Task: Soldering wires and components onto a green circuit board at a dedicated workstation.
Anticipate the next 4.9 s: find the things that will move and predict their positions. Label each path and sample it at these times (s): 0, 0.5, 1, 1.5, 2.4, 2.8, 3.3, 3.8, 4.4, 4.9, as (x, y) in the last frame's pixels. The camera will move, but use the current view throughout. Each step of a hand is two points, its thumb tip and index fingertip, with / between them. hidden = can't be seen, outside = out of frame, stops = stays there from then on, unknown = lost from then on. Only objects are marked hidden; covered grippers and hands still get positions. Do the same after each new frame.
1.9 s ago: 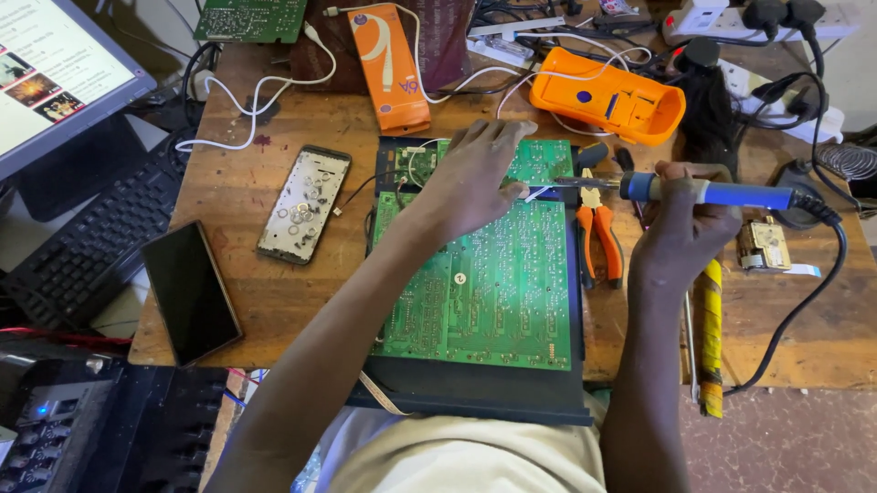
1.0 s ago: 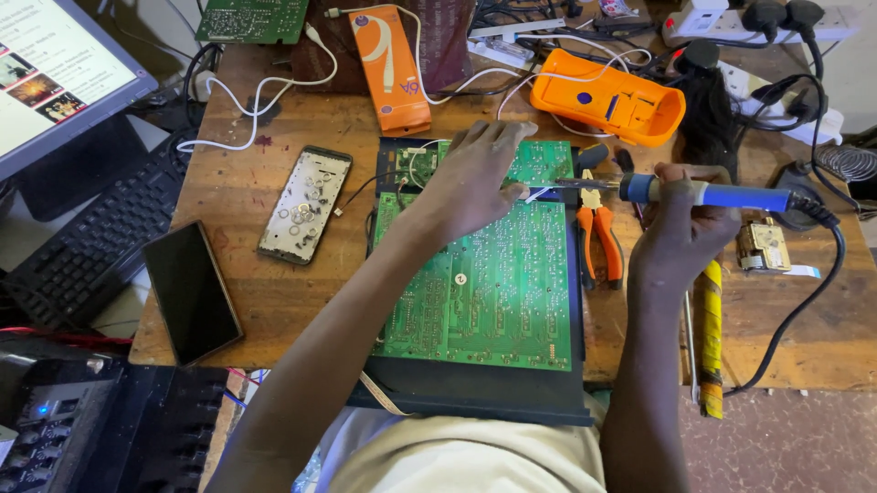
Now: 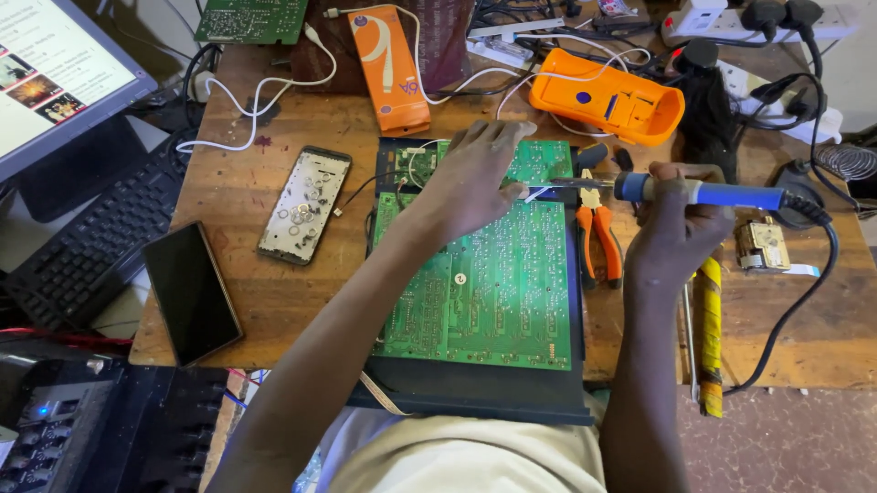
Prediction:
blue soldering iron: (678, 192) (682, 192) (686, 192) (680, 191) (700, 196) (704, 202) outside outside outside outside
left hand: (528, 194)/(532, 122) (527, 193)/(530, 123) (527, 193)/(530, 122) (526, 194)/(529, 122) (528, 193)/(531, 125) (529, 193)/(535, 119) (704, 220)/(740, 207) (815, 214)/(816, 218) (816, 225)/(816, 216) (801, 223)/(814, 206)
right hand: (668, 168)/(667, 178) (671, 168)/(673, 178) (678, 170)/(663, 177) (669, 169)/(659, 177) (692, 179)/(679, 182) (695, 176)/(695, 193) outside outside outside outside

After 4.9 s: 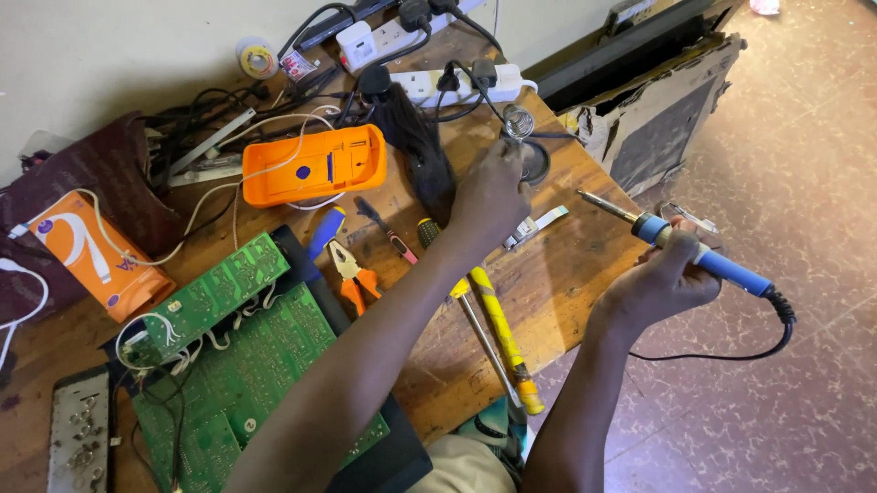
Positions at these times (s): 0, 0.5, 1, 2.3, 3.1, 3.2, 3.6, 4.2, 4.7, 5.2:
blue soldering iron: (681, 245) (683, 248) (626, 227) (269, 308) (320, 317) (315, 319) (315, 318) (308, 319) (314, 318) (316, 317)
left hand: (521, 188)/(524, 166) (513, 178)/(518, 185) (357, 287)/(366, 287) (212, 362)/(214, 357) (194, 307)/(210, 311) (198, 306)/(210, 310) (212, 304)/(207, 311) (212, 304)/(211, 308) (211, 302)/(209, 307) (223, 300)/(223, 305)
right hand: (687, 232)/(667, 244) (689, 230)/(673, 254) (639, 227)/(624, 213) (252, 343)/(265, 307) (307, 313)/(323, 308) (299, 314)/(317, 311) (299, 317)/(323, 308) (290, 319)/(313, 310) (297, 318)/(316, 308) (306, 314)/(313, 309)

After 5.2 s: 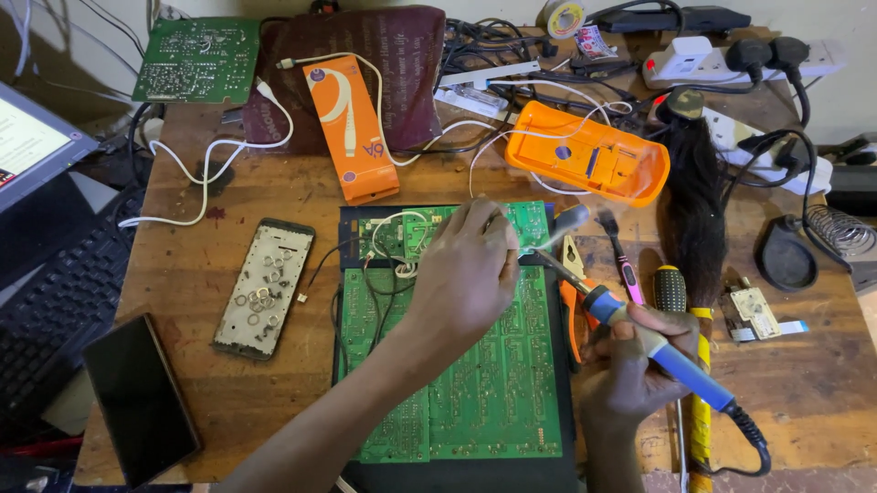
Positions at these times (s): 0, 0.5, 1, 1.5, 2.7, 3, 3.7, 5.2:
left hand: (510, 251)/(506, 254) (512, 247)/(506, 245) (514, 251)/(506, 254) (512, 250)/(506, 257) (493, 243)/(490, 238) (492, 243)/(490, 240) (508, 250)/(503, 243) (522, 238)/(519, 245)

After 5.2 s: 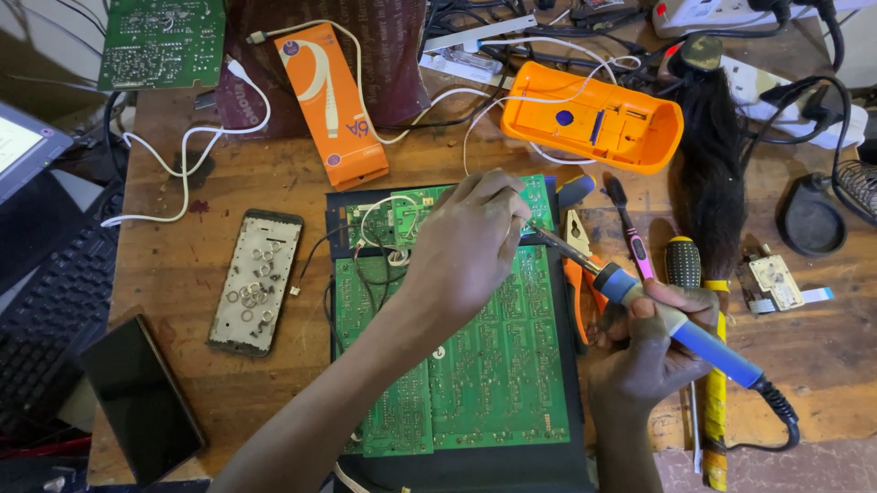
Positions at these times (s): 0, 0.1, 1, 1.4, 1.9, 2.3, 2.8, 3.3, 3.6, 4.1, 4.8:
blue soldering iron: (652, 310) (652, 309) (657, 311) (654, 310) (651, 308) (655, 310) (650, 308) (649, 308) (657, 312) (666, 313) (769, 354)
left hand: (519, 218)/(516, 226) (519, 218)/(516, 227) (519, 218)/(516, 216) (506, 233)/(511, 237) (522, 219)/(517, 228) (519, 219)/(519, 227) (509, 233)/(515, 231) (507, 233)/(514, 237) (504, 225)/(513, 236) (431, 220)/(436, 215) (257, 350)/(259, 341)
right hand: (645, 297)/(653, 298) (646, 298)/(653, 298) (656, 299)/(659, 302) (651, 298)/(652, 302) (646, 297)/(651, 299) (652, 296)/(657, 301) (646, 297)/(651, 296) (645, 299)/(650, 300) (653, 300)/(660, 302) (661, 300)/(665, 304) (765, 323)/(767, 358)

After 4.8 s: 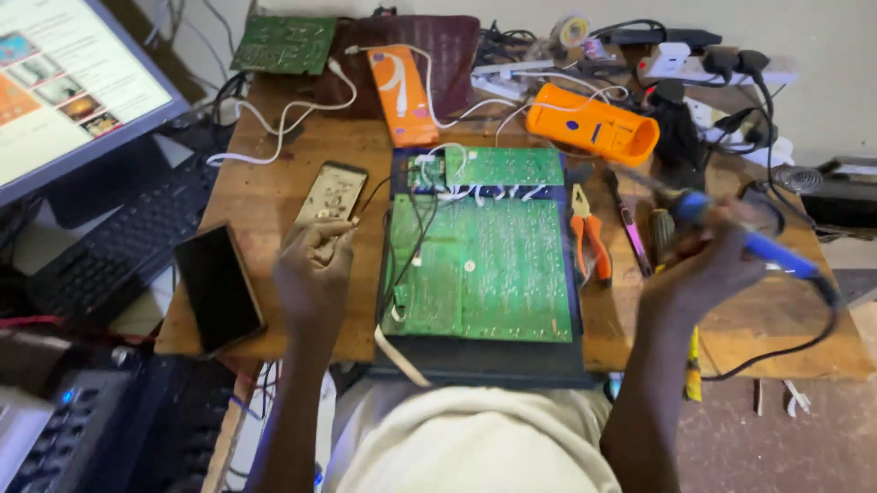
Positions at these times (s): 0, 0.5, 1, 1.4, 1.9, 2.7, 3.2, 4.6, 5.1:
blue soldering iron: (719, 229) (745, 234) (801, 254) outside outside (830, 205) stops
short white wire: (534, 192) (534, 192) (534, 192) (534, 192) (534, 192) (534, 192) (534, 192) (547, 176) (544, 180)
left hand: (345, 231)/(349, 224) (345, 280)/(344, 273) (346, 281)/(346, 274) (401, 253)/(398, 250) (537, 222)/(546, 180) (498, 212)/(493, 157) (529, 193)/(516, 151) (524, 179)/(510, 161) (523, 179)/(511, 166)
right hand: (715, 207)/(717, 227) (744, 223)/(735, 240) (797, 239)/(803, 243) outside (874, 208)/outside (744, 239)/(730, 243) (557, 205)/(573, 182) (546, 194)/(543, 196) (542, 197)/(547, 196)

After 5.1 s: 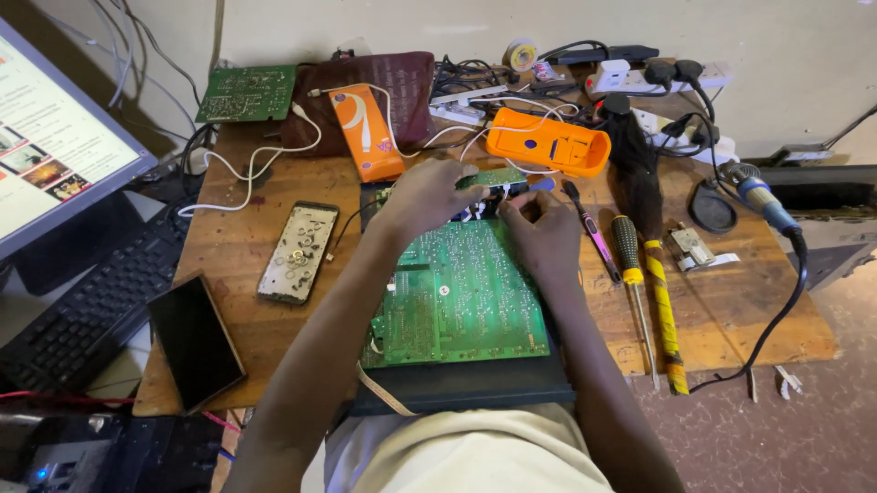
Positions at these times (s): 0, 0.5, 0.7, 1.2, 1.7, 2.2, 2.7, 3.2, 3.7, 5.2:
blue soldering iron: (761, 197) (761, 197) (761, 197) (761, 197) (761, 197) (761, 197) (761, 197) (761, 197) (761, 197) (845, 240)
short white wire: (504, 194) (507, 199) (505, 191) (502, 197) (488, 215) (500, 204) (490, 210) (487, 206) (496, 205) (499, 202)
left hand: (484, 195)/(473, 184) (467, 199)/(472, 173) (464, 196)/(472, 178) (468, 201)/(473, 177) (480, 219)/(481, 206) (491, 220)/(485, 211) (479, 212)/(484, 213) (484, 211)/(487, 220) (479, 208)/(489, 215) (492, 215)/(495, 218)
right hand: (503, 210)/(509, 209) (468, 226)/(473, 222) (465, 221)/(470, 218) (476, 230)/(481, 225) (487, 228)/(483, 217) (606, 203)/(627, 204) (493, 222)/(489, 209) (485, 215)/(487, 211) (658, 203)/(679, 201) outside/(860, 239)

